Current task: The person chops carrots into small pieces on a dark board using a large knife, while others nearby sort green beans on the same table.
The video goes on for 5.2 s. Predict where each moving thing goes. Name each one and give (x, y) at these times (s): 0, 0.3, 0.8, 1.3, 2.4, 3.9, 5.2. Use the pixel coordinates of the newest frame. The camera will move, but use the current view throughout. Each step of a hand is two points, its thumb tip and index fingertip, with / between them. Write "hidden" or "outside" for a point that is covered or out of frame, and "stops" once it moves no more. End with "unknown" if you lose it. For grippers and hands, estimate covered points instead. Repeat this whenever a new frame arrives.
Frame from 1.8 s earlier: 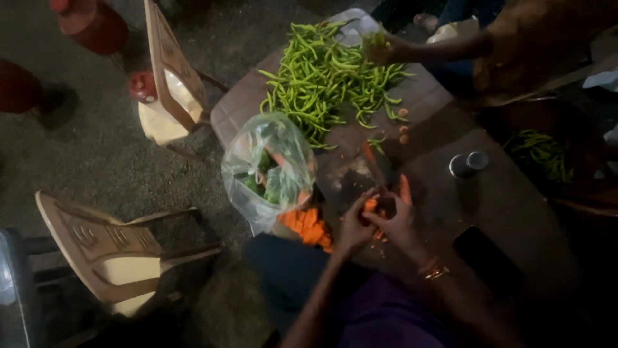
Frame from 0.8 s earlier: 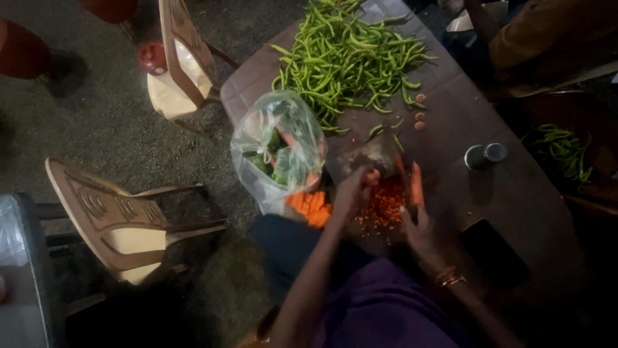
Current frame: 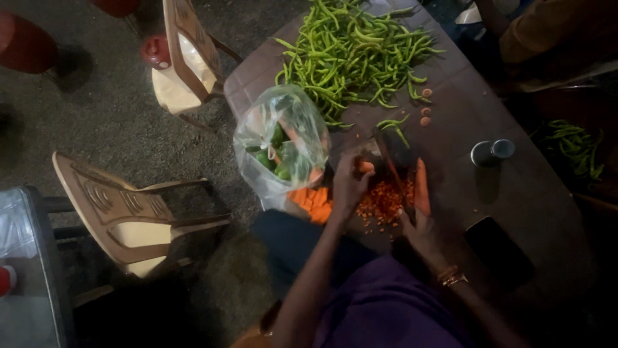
large knife: (393, 172) (392, 172) (391, 168) (391, 166) (386, 160) (384, 165) (374, 158)
left hand: (370, 170)/(359, 157) (375, 169)/(367, 151) (378, 166)/(367, 148) (375, 166)/(371, 148) (372, 170)/(366, 152) (367, 174)/(375, 164) (366, 173)/(374, 165)
right hand: (402, 213)/(406, 216) (401, 212)/(404, 214) (400, 207)/(402, 206) (399, 204)/(401, 205) (396, 202)/(402, 203) (390, 184)/(408, 152) (382, 190)/(389, 166)

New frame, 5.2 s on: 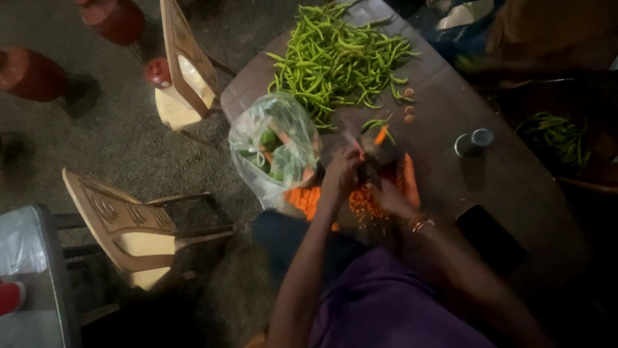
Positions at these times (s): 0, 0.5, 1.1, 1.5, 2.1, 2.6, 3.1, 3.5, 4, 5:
large knife: (362, 155) (369, 162) (369, 165) (365, 169) (368, 164) (364, 167) (361, 166) (362, 167) (413, 76) (418, 120)
flat carrot slab: (381, 135) (434, 97) (434, 97) (434, 97) (434, 97) (434, 97) (434, 97) (434, 97) (434, 97) (410, 139)
left hand: (354, 168)/(362, 161) (357, 169)/(364, 158) (354, 163)/(360, 160) (356, 165)/(360, 162) (357, 166)/(360, 163) (357, 166)/(360, 165) (356, 167)/(358, 166) (356, 175)/(352, 171) (368, 221)/(372, 211) (372, 161)/(363, 143)
right hand: (372, 185)/(376, 161) (375, 187)/(385, 164) (380, 187)/(389, 171) (370, 191)/(380, 186) (381, 191)/(386, 175) (376, 191)/(394, 161) (367, 196)/(378, 197) (372, 195)/(380, 185) (411, 121)/(420, 115) (404, 145)/(417, 141)

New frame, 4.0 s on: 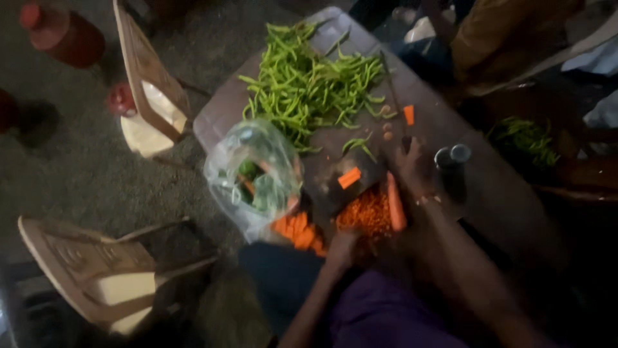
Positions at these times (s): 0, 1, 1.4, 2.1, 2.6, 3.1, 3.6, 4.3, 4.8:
large knife: (396, 104) (403, 145) (401, 149) (410, 164) (405, 164) (362, 186) (360, 190) (360, 194) (355, 190)
short thick carrot chunk: (350, 177) (358, 181) (353, 192) hidden hidden (348, 199) (351, 197) (352, 192) (354, 192)
flat carrot slab: (409, 114) (398, 166) (399, 179) (398, 186) stops
left hand: (363, 248)/(366, 238) (362, 190)/(353, 173) (351, 200)/(365, 180) (351, 210)/(375, 185) (353, 211)/(366, 181) (342, 204)/(345, 166) (358, 205)/(344, 173) (344, 199)/(350, 192) (344, 198)/(349, 190)
right hand: (397, 148)/(405, 141) (392, 170)/(404, 164) (393, 176)/(399, 176) (402, 199)/(411, 194) (399, 205)/(406, 201) (374, 224)/(378, 206) (372, 220)/(381, 193) (367, 219)/(374, 201) (364, 211)/(375, 199)

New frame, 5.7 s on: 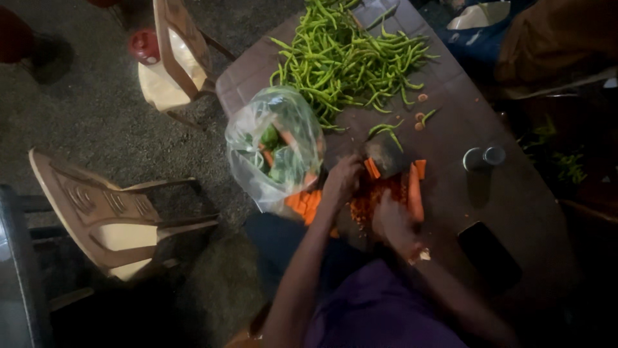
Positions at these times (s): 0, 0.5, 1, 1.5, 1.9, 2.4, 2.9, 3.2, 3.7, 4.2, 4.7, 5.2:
large knife: (370, 174) (368, 173) (367, 173) (398, 155) (381, 162) (374, 165) (369, 168) (369, 167) (367, 167) (363, 171) stops
left hand: (358, 174)/(361, 171) (357, 176)/(361, 169) (360, 177)/(361, 170) (373, 171)/(370, 163) (365, 182)/(374, 163) (357, 180)/(361, 177) (360, 179)/(365, 174) (359, 179)/(362, 175) (359, 178)/(362, 174) (355, 178)/(358, 173) (354, 178)/(357, 175) (354, 177)/(359, 169)
right hand: (378, 205)/(387, 191) (376, 210)/(387, 198) (372, 200)/(380, 190) (395, 189)/(407, 181) (387, 202)/(398, 177) (383, 199)/(393, 187) (382, 201)/(382, 179) (378, 210)/(387, 185) (375, 204)/(387, 189) (375, 209)/(385, 187) (372, 208)/(384, 190) (371, 205)/(381, 191)

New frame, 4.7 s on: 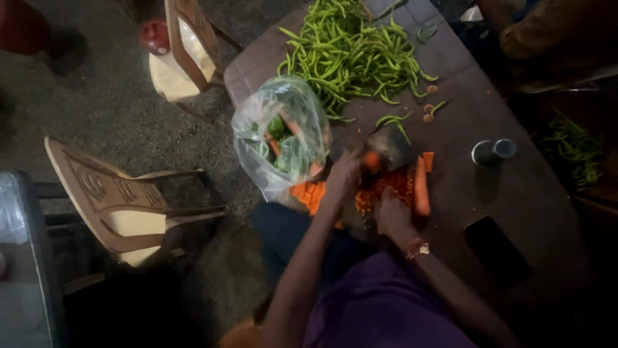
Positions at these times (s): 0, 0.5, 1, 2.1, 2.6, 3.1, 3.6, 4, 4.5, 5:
large knife: (367, 166) (365, 167) (362, 169) (376, 170) (398, 162) (413, 154) (424, 125) (392, 121) (386, 146) (389, 155)
flat carrot slab: (428, 161) (428, 161) (428, 161) (428, 161) (428, 161) (428, 161) (421, 163) (385, 172) (355, 164) (359, 168)
left hand: (359, 172)/(362, 168) (359, 170)/(364, 163) (356, 171)/(360, 170) (358, 173)/(361, 157) (371, 214)/(382, 186) (375, 214)/(371, 209) (388, 235)/(380, 234) (378, 177)/(382, 162) (361, 172)/(363, 157) (369, 170)/(362, 152)
right hand: (377, 202)/(390, 185) (375, 199)/(386, 185) (371, 200)/(386, 187) (387, 202)/(397, 194) (402, 200)/(413, 195) (411, 194)/(421, 196) (418, 159)/(429, 163) (392, 174)/(395, 167) (383, 189)/(398, 165) (392, 192)/(397, 188)

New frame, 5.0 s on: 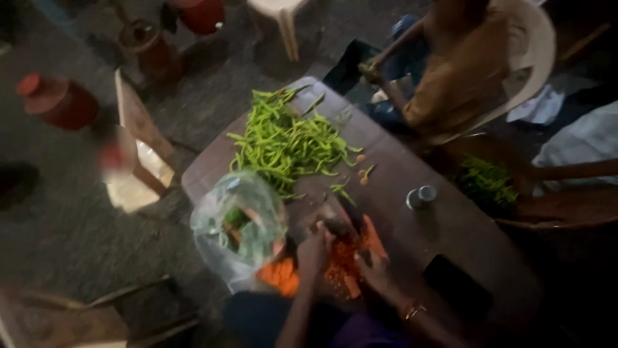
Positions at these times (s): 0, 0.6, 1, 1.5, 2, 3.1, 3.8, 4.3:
large knife: (345, 220) (340, 241) (329, 241) (329, 239) (327, 237) (321, 229) (340, 238) (339, 232)
left hand: (330, 237)/(321, 223) (327, 243)/(323, 226) (320, 245)/(323, 241) (321, 242)/(325, 240) (319, 245)/(323, 241) (320, 246)/(322, 240) (331, 249)/(335, 239) (328, 256)/(333, 242)
right hand: (355, 254)/(360, 249) (350, 270)/(356, 261) (352, 269)/(359, 259) (345, 274)/(356, 259) (341, 267)/(349, 258) (339, 263)/(345, 253) (356, 265)/(362, 255) (362, 270)/(363, 257)

